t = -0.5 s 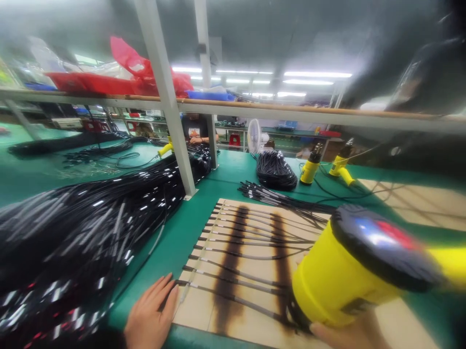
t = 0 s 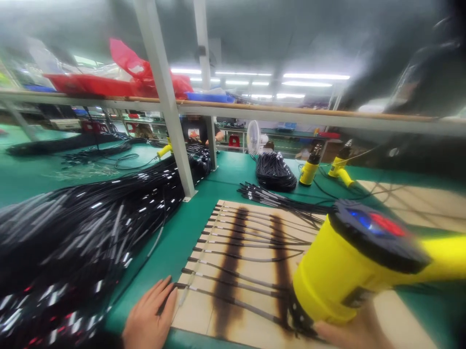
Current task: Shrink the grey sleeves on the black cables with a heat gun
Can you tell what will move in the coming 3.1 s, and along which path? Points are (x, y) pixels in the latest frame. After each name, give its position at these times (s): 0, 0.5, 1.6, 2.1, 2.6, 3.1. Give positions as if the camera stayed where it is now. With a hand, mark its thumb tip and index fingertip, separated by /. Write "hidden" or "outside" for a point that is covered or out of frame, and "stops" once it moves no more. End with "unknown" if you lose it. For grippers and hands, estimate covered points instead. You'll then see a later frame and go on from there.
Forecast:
yellow heat gun: (349, 269) (332, 244) (327, 247) (337, 258) (337, 268) (337, 278)
right hand: (313, 325)/(308, 290) (300, 279)/(301, 251) (297, 282)/(297, 255) (305, 312)/(308, 292) unknown

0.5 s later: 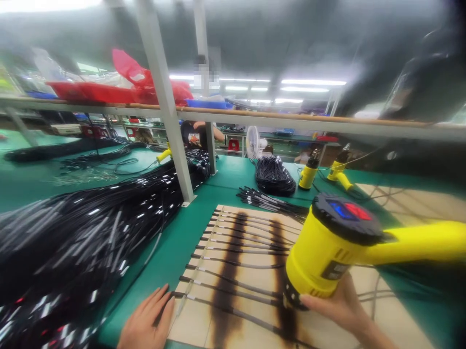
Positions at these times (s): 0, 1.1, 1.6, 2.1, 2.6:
yellow heat gun: (331, 250) (326, 253) (336, 265) (337, 275) (337, 286)
right hand: (300, 287)/(300, 258) (297, 290)/(297, 262) (305, 322)/(308, 301) unknown

